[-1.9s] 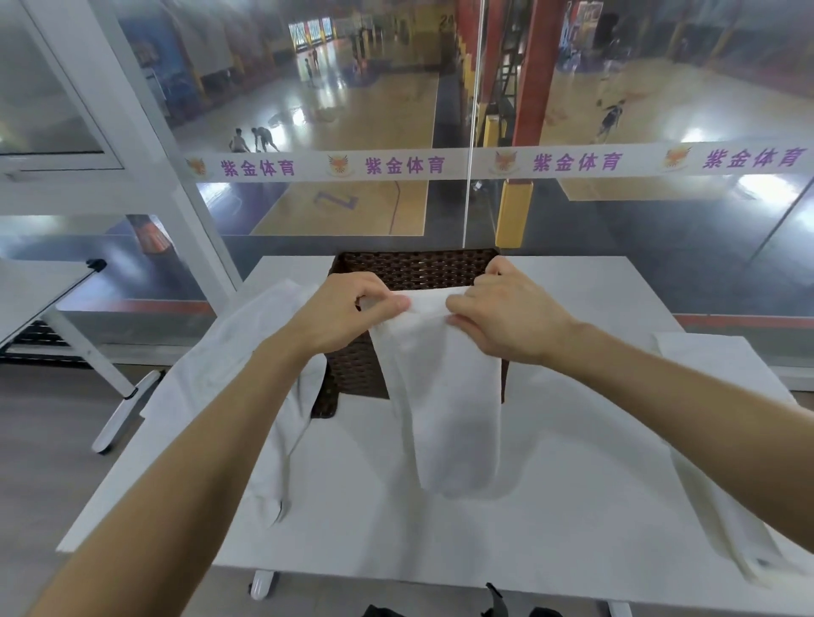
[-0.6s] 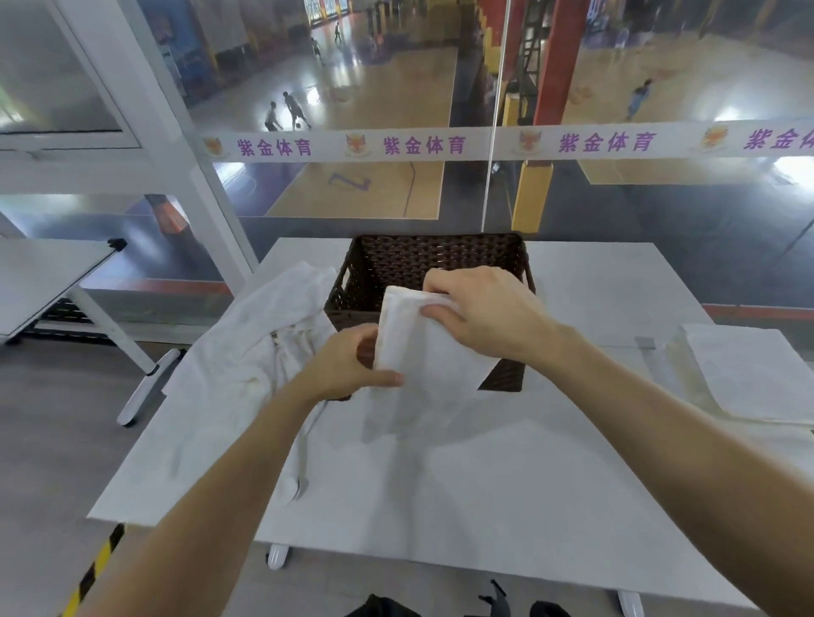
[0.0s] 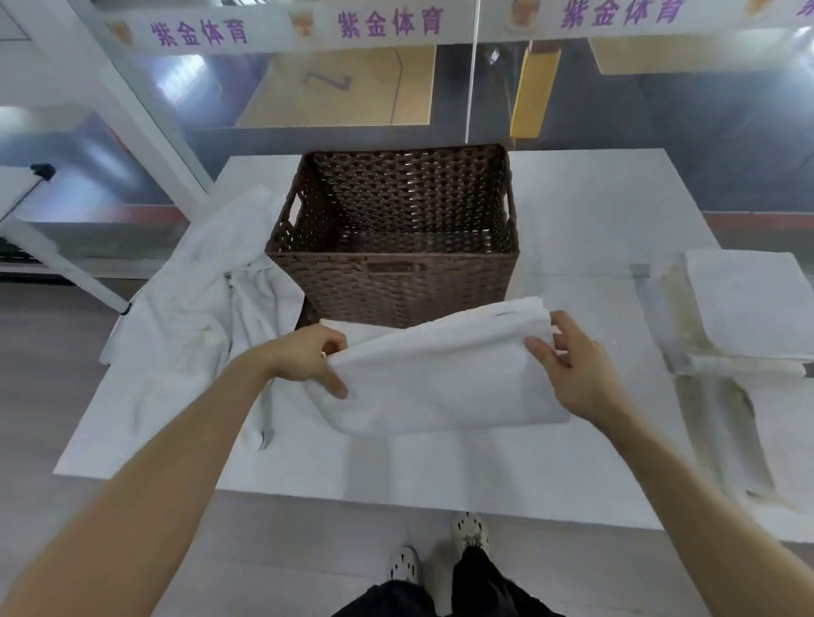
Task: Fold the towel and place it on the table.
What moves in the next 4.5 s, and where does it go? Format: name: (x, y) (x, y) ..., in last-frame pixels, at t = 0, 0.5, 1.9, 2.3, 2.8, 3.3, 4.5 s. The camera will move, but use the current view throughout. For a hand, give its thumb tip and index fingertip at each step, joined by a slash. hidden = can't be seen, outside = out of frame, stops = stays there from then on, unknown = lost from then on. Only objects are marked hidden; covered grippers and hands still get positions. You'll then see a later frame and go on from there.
white towel: (443, 373) (475, 425) (478, 394) (493, 399) (501, 398) (515, 374) (774, 288)
left hand: (343, 399)/(334, 371) (416, 421)/(406, 387) (484, 406)/(468, 393) (465, 408)/(438, 405) (485, 399)/(473, 407) (473, 404)/(484, 349) (732, 247)/(715, 252)
right hand: (531, 336)/(536, 333) (534, 409)/(547, 381) (500, 360)/(495, 381) (526, 386)/(526, 381) (529, 424)/(543, 394) (549, 392)/(541, 369) outside

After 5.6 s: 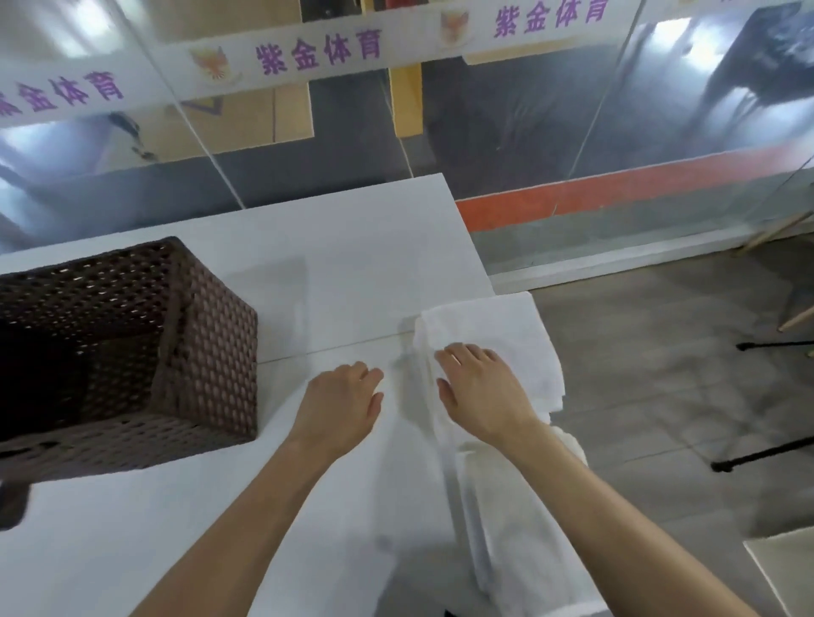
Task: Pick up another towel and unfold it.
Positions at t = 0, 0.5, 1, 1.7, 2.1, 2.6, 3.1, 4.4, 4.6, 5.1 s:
left hand: (377, 395)/(374, 384) (53, 599)/(52, 585) outside outside outside outside outside outside outside outside
right hand: (445, 378)/(444, 363) (165, 513)/(170, 493) outside outside outside outside (40, 491)/(65, 486) outside outside outside

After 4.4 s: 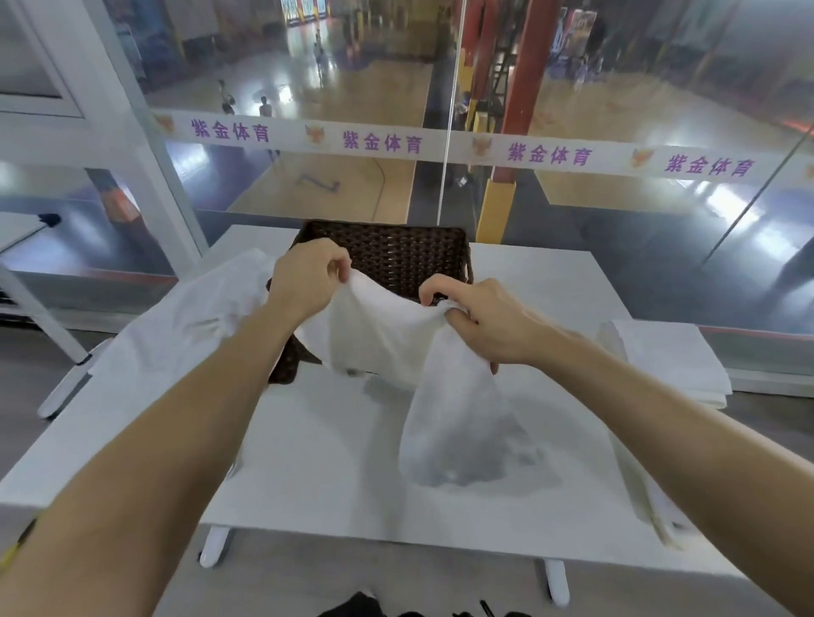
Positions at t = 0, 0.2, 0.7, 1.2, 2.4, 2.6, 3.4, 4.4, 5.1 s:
white towel with green logo: (426, 375) (392, 368) (353, 388) (375, 399) (400, 354) (409, 350) (435, 343) (396, 376) (406, 365)
left hand: (326, 272)/(343, 280) (308, 284)/(328, 285) (297, 313)/(319, 290) (315, 351)/(334, 349) (338, 339)/(340, 335) (342, 317)/(349, 314) (362, 290)/(360, 286) (353, 297)/(362, 295) (382, 283)/(393, 282)
right hand: (463, 301)/(430, 303) (443, 308)/(411, 292) (402, 383)/(383, 377) (399, 371)/(401, 368) (451, 294)/(455, 287) (477, 293)/(488, 291) (531, 299)/(539, 281) (473, 379)/(434, 379) (436, 331)/(436, 333)

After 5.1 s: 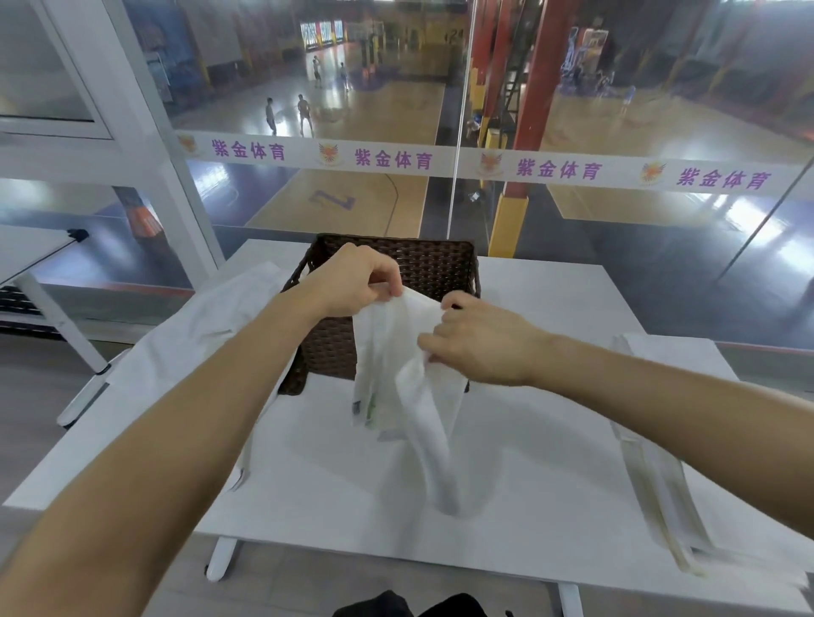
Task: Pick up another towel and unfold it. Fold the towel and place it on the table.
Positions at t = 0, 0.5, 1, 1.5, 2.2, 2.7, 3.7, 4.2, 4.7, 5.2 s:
white towel with green logo: (410, 375) (419, 354) (445, 361) (430, 350) (426, 365) (413, 412) (429, 457) (422, 459) (452, 436) (470, 464)
left hand: (389, 294)/(398, 294) (408, 285)/(403, 265) (417, 337)/(407, 303) (419, 332)/(419, 283) (387, 431)/(385, 397) (336, 449)/(326, 431) (386, 451)/(365, 420) (376, 459)/(360, 463) (452, 432)/(445, 442) (443, 447)/(430, 478)
right hand: (440, 343)/(441, 344) (437, 288)/(445, 300) (442, 291)/(450, 301) (430, 305)/(443, 298) (447, 301)/(438, 306) (479, 361)/(473, 361) (457, 472)/(466, 439) (457, 474)/(453, 443) (491, 439)/(481, 446) (507, 496)/(511, 497)

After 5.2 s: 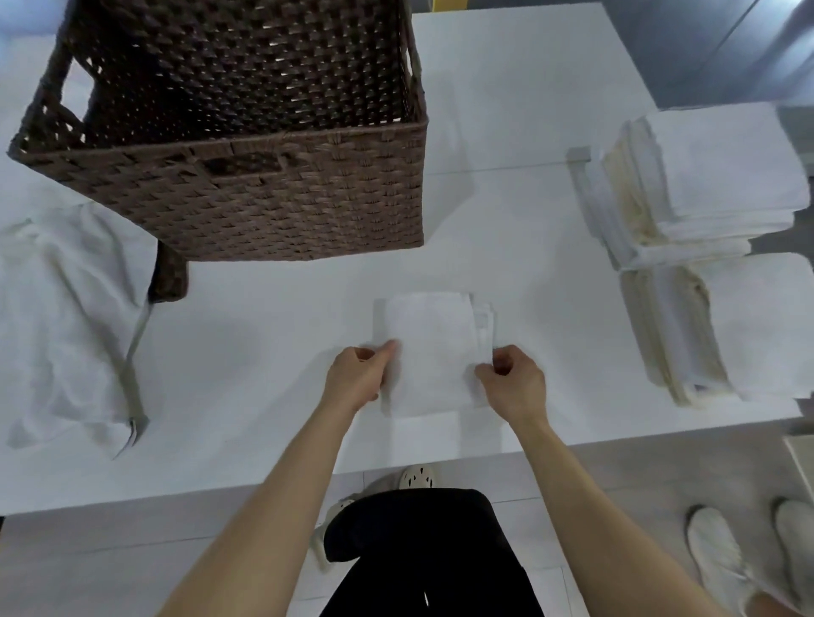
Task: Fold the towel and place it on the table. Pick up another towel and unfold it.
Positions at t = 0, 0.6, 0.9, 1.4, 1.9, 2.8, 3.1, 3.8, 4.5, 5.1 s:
white towel with green logo: (436, 352) (454, 348) (514, 305) outside outside outside outside outside stops
white towel with dark label: (70, 331) (70, 331) (70, 331) (70, 331) (70, 331) (70, 331) (70, 331) (70, 331) (89, 317) outside
left hand: (398, 338)/(388, 370) (443, 344)/(426, 351) (403, 326)/(373, 279) (550, 196)/(533, 188) (678, 116)/(642, 124) (712, 162)/(695, 134) (723, 158)/(697, 135) (320, 326)/(308, 322) (93, 385)/(76, 397) outside
right hand: (485, 370)/(490, 369) (450, 426)/(446, 379) (491, 325)/(484, 305) (651, 248)/(659, 214) (787, 168)/(779, 187) (742, 149)/(738, 119) (750, 143)/(742, 126) (420, 256)/(411, 244) (199, 368)/(213, 357) outside/(51, 326)

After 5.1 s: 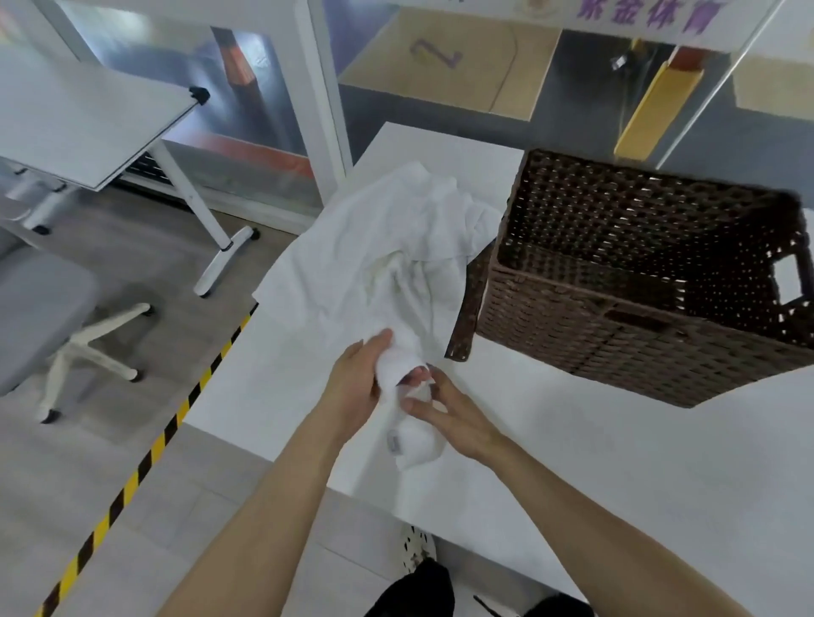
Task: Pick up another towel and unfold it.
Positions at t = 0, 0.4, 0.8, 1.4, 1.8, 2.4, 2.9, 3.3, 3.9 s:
white towel with dark label: (407, 356) (587, 340) outside outside outside outside outside outside outside
left hand: (386, 333)/(405, 353) (530, 286)/(511, 289) outside outside outside outside (796, 476)/(766, 423) (738, 420)/(689, 413) (807, 335)/(754, 362)
right hand: (402, 397)/(418, 363) (590, 336)/(579, 344) outside outside outside outside outside outside outside

